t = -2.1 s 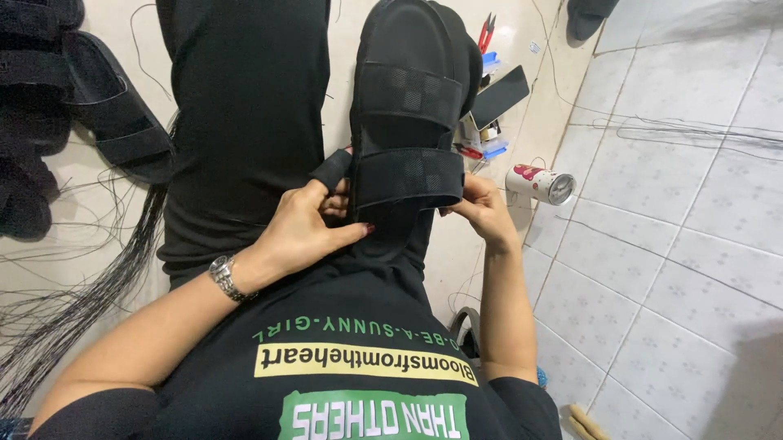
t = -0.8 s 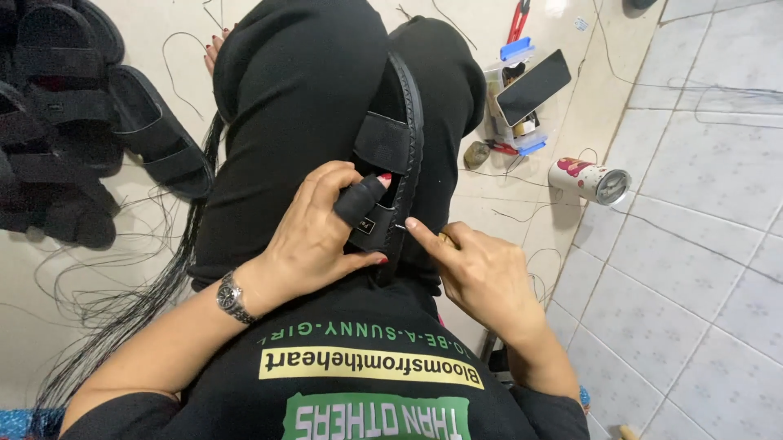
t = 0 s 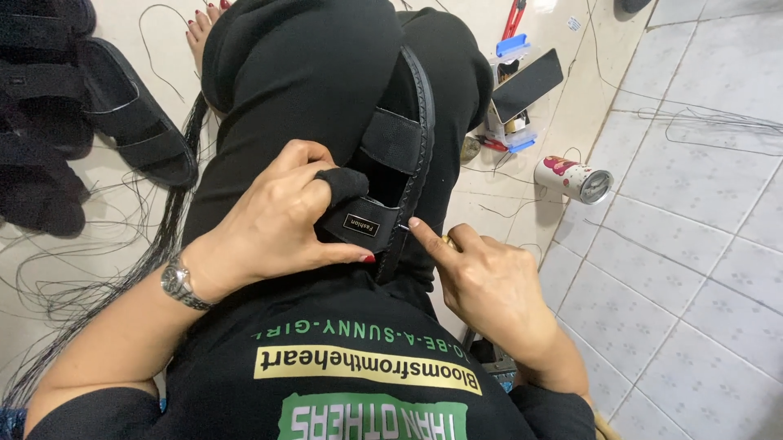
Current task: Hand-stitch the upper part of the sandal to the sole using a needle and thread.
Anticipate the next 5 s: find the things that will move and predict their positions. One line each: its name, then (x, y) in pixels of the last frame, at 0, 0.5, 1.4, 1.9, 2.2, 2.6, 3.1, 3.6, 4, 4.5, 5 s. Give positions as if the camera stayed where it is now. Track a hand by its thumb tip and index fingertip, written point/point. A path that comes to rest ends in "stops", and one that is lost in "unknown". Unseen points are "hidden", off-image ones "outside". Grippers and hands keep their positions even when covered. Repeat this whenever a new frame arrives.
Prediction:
black two-strap sandal: (394, 161) (394, 160) (407, 170) (403, 171) (398, 165) (387, 171) (385, 171) (392, 178) stops
wooden-handled stitching awl: (448, 242) (440, 242) (429, 241) (432, 244) (423, 245) (406, 230) (413, 232) (486, 276) (476, 263) (419, 232) (434, 243)
black stitching thread: hidden hidden hidden hidden hidden hidden hidden (301, 236) (314, 229) (400, 216) hidden
left hand: (368, 262)/(338, 193) (375, 273)/(339, 251) (389, 264)/(379, 274) (381, 266)/(373, 273) (363, 261)/(363, 257) (317, 304)/(323, 291) (361, 253)/(358, 235) (292, 242)/(286, 219) (292, 233)/(287, 212) (252, 226)/(239, 208) (277, 247)/(283, 218)
right hand: (452, 258)/(414, 221) (444, 267)/(413, 224) (426, 243)/(408, 230) (428, 250)/(423, 237) (416, 252)/(415, 236) (436, 250)/(410, 236) (429, 242)/(416, 234) (457, 278)/(456, 245) (467, 277)/(456, 269) (443, 239)/(439, 225) (612, 250)/(645, 240)

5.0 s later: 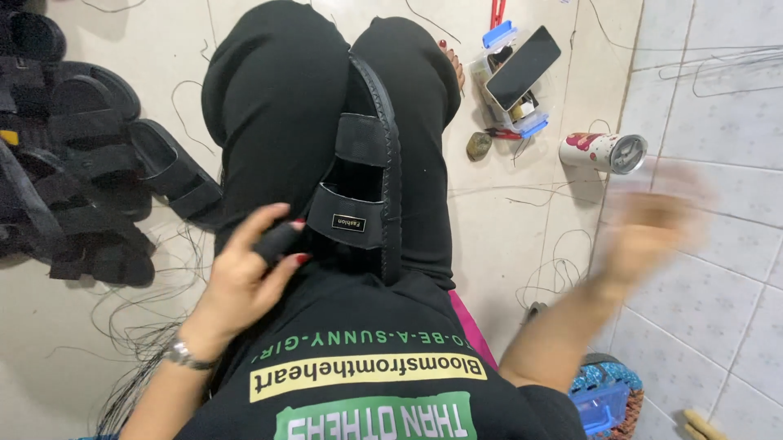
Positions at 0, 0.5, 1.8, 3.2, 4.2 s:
black two-strap sandal: (365, 171) (365, 171) (374, 169) (380, 166) (370, 173)
wooden-handled stitching awl: (430, 228) (446, 235) (435, 221) (421, 217) (404, 215)
left hand: (286, 255)/(288, 227) (309, 270)/(313, 245) (374, 277)/(351, 186) (394, 245)/(393, 179) (309, 260)/(300, 264)
right hand: (630, 206)/(658, 186) (424, 227)/(419, 202) (429, 228)/(399, 210) (426, 223)/(411, 216) (431, 233)/(420, 226)

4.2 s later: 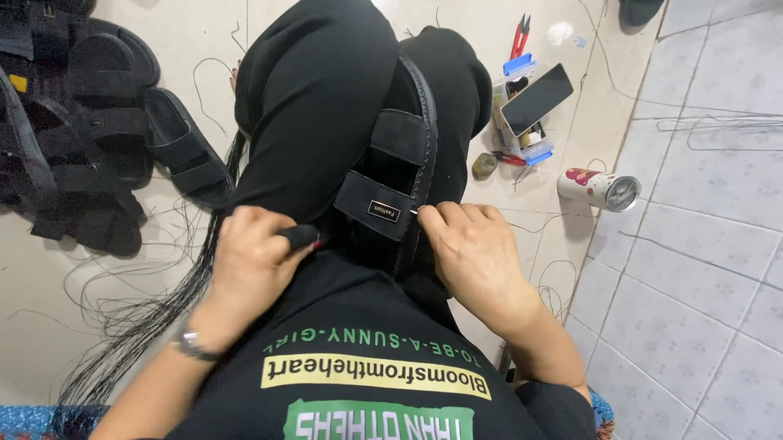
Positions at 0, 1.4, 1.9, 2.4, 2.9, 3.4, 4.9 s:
wooden-handled stitching awl: (420, 214) (418, 207) (416, 204) (426, 215) (467, 250) hidden (493, 216)
black stitching thread: (328, 237) (291, 262) (343, 260) (335, 241) (328, 222) (479, 209) (283, 206)
left hand: (319, 246)/(309, 249) (254, 263)/(233, 270) (336, 276)/(341, 265) (381, 233)/(379, 217) (324, 233)/(321, 214) (262, 226)/(254, 211) (195, 202)/(160, 195)
right hand: (443, 235)/(433, 227) (429, 216)/(430, 219) (432, 217)/(422, 218) (453, 231)/(441, 223) (427, 258)/(427, 257) (554, 240)/(557, 233) (458, 204)/(472, 170)

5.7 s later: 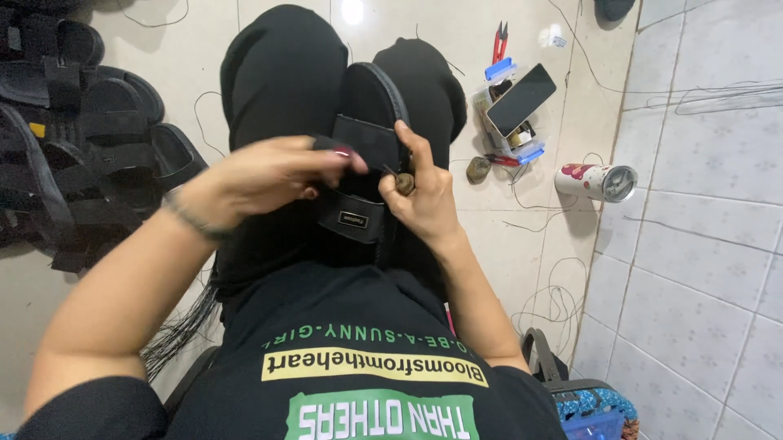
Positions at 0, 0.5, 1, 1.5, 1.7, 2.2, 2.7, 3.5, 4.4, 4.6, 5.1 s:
black two-strap sandal: (367, 165) (369, 164) (374, 164) (381, 171) (392, 175) (403, 173) (398, 171) (400, 173) (383, 156) (383, 156) (378, 161)
wooden-handled stitching awl: (403, 182) (427, 211) (434, 221) (434, 233) (436, 234) (435, 233) (432, 231) (430, 233) (408, 215) (410, 225) (407, 229)
black stitching thread: (367, 171) (345, 191) (325, 209) (308, 226) (308, 226) (308, 226) (308, 226) (308, 226) (330, 210) (388, 220) (370, 223)
left hand: (348, 164)/(337, 168) (324, 218)/(288, 225) (358, 255)/(342, 201) (368, 268)/(357, 263) (385, 264)/(378, 268) (390, 255)/(385, 262) (387, 255)/(380, 263) (379, 263)/(376, 267) (300, 209)/(276, 217) (365, 210)/(376, 208) (365, 218)/(326, 208)
right hand: (392, 179)/(395, 127) (441, 222)/(416, 193) (430, 235)/(398, 210) (436, 250)/(401, 221) (441, 251)/(408, 220) (435, 235)/(409, 222) (420, 231)/(394, 219) (433, 239)/(406, 224) (415, 223)/(417, 216) (414, 237)/(416, 226) (404, 234)/(407, 227)

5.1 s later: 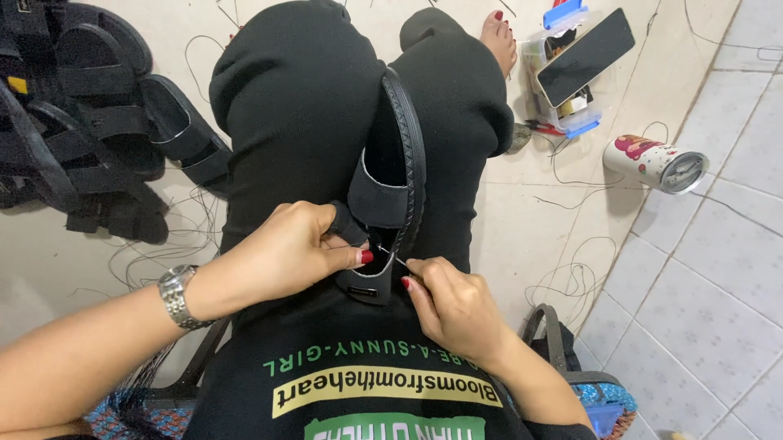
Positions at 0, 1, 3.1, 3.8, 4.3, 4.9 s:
wooden-handled stitching awl: (414, 274) (409, 274) hidden (450, 264) (430, 271) (441, 270)
black stitching thread: (374, 248) (376, 247) (303, 223) (397, 256) (319, 273) (308, 254)
left hand: (366, 258)/(320, 253) (361, 250)/(347, 253) (199, 197)/(194, 174) (303, 280)/(238, 293) (281, 302)/(260, 322) (368, 292)/(351, 246)
right hand: (410, 280)/(414, 271) (403, 282)/(401, 259) (775, 308)/(775, 309) (415, 250)/(420, 258) (393, 254)/(396, 262) (428, 273)/(404, 254)

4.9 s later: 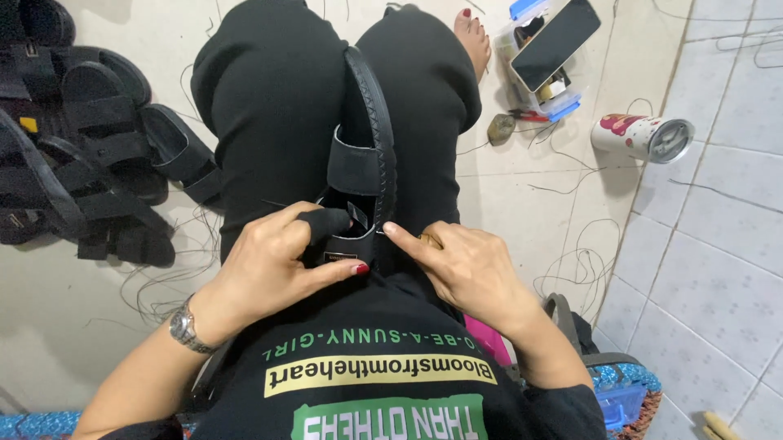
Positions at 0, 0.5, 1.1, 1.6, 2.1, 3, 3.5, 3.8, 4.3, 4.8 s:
wooden-handled stitching awl: (428, 241) (420, 255) (408, 250) (397, 259) (406, 258) (430, 238) (509, 206) (555, 187) (421, 251) (408, 192)
black stitching thread: (301, 241) (288, 223) (310, 219) (360, 222) (365, 232) (395, 221) (346, 215) (355, 217) (339, 242) (289, 205)
left hand: (359, 267)/(339, 224) (377, 280)/(339, 277) (275, 215)/(246, 231) (349, 227)/(312, 233) (341, 243)/(320, 251) (294, 214)/(296, 195) (302, 240)/(282, 222) (306, 314)/(332, 293) (271, 280)/(228, 297) (359, 264)/(348, 266)
right hand: (417, 247)/(390, 227) (428, 269)/(392, 229) (426, 276)/(372, 229) (388, 270)/(389, 243) (400, 266)/(397, 247) (439, 209)/(445, 214) (578, 221)/(582, 190) (546, 196)/(533, 174) (390, 233)/(391, 241) (386, 183)/(399, 115)

